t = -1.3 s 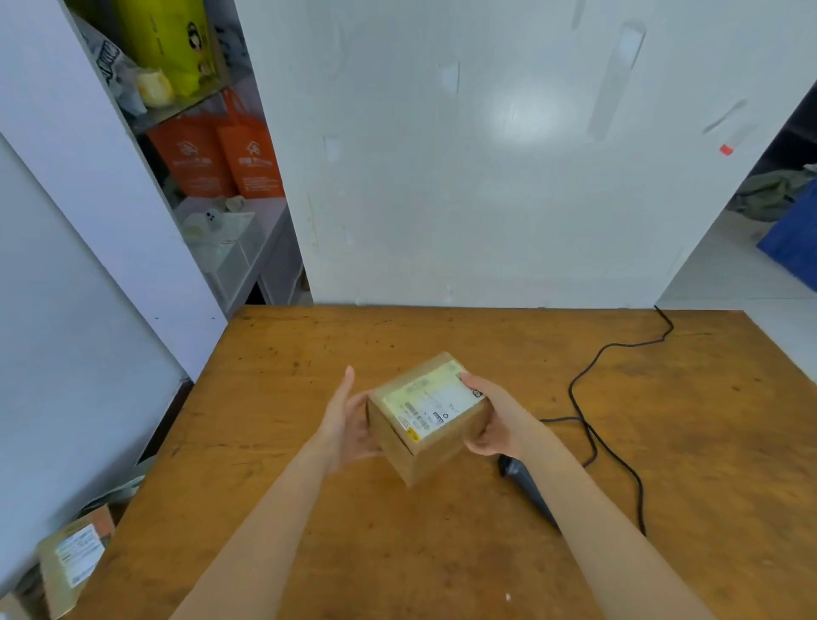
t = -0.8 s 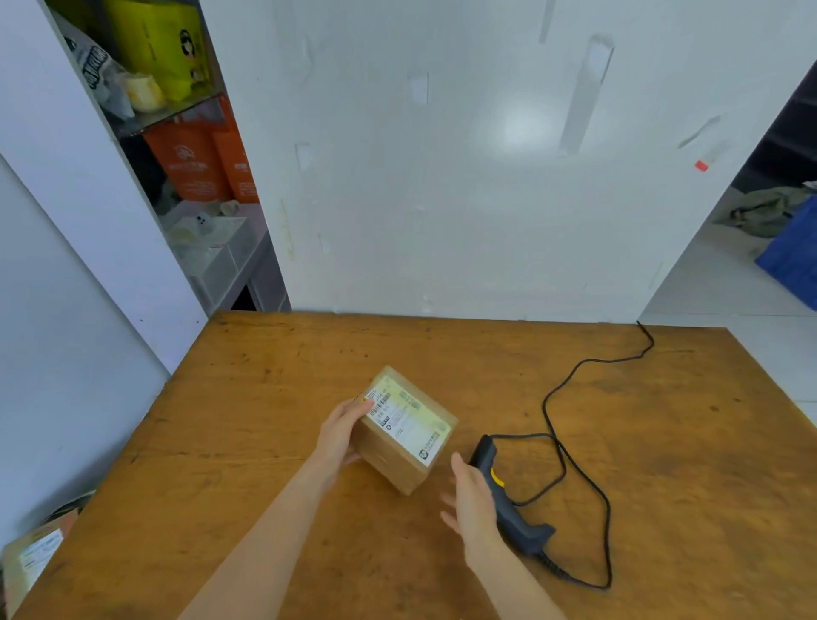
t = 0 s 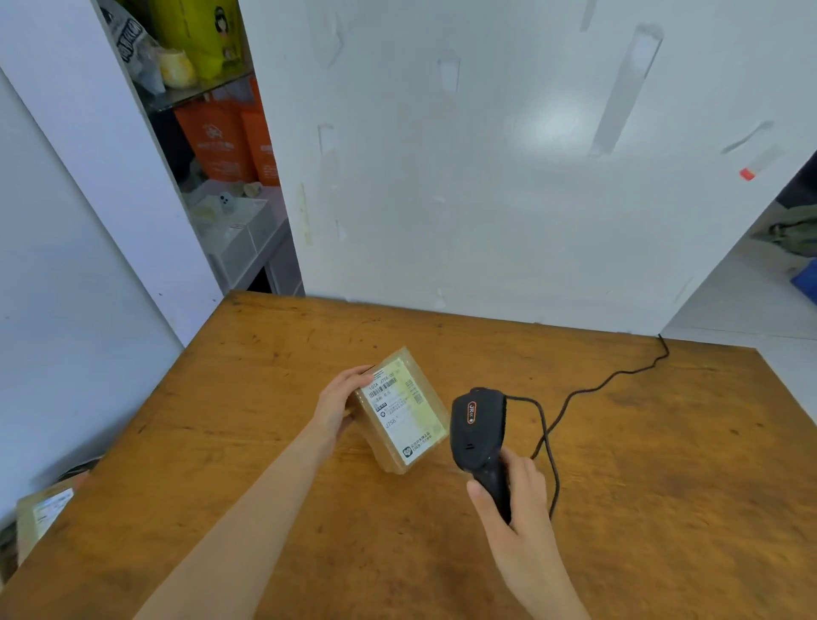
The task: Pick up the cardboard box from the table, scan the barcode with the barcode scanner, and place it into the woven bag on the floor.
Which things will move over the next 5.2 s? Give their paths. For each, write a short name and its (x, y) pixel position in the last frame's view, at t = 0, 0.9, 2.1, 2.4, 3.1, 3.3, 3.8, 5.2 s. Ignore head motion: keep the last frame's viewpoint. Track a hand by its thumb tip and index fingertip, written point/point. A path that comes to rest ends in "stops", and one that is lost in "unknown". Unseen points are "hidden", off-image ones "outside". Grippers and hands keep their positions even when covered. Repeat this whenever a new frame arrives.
small cardboard box with yellow-white label: (400, 412) (431, 391) (403, 413) (380, 412) (38, 516) outside outside hidden
black handheld barcode scanner: (483, 447) (444, 471) (483, 483) (478, 488) hidden hidden hidden (419, 549)
left hand: (374, 381)/(376, 371) (407, 366)/(413, 357) (379, 375)/(385, 366) (345, 378)/(350, 373) outside outside outside (73, 463)/(91, 479)
right hand: (468, 480)/(478, 446) (433, 497)/(431, 480) (463, 503)/(488, 490) (460, 499)/(490, 463) (82, 522)/(88, 497) outside outside (181, 447)/(198, 418)

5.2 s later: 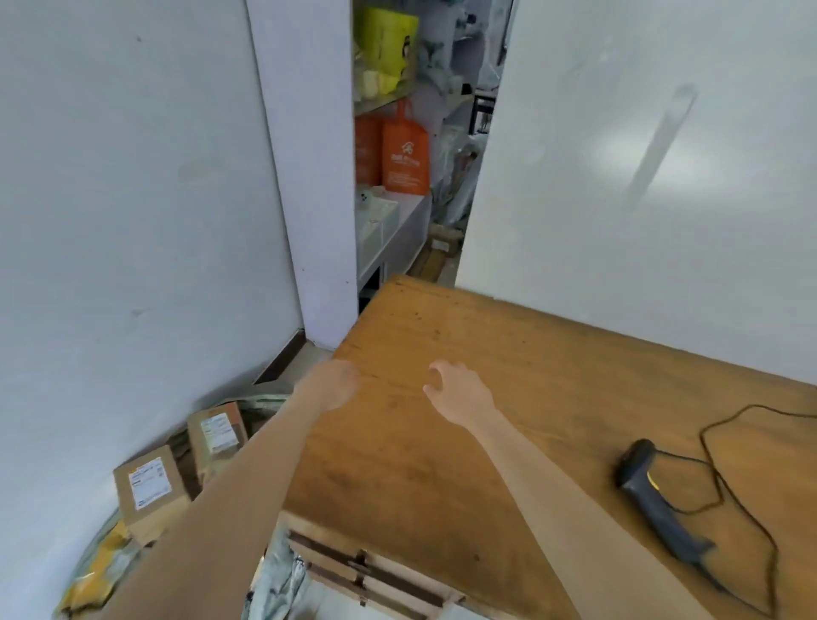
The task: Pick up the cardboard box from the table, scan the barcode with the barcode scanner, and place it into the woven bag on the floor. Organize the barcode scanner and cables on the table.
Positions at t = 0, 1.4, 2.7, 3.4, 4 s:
black handheld barcode scanner: (656, 506) (682, 509) (799, 472) outside outside
black scanner cable: (715, 470) (722, 481) (754, 480) outside outside
left hand: (350, 375)/(354, 392) (649, 477)/(611, 435) (815, 442)/(746, 420) outside outside/(788, 467)
right hand: (427, 382)/(430, 363) (732, 515)/(732, 502) (794, 470)/(803, 463) outside outside

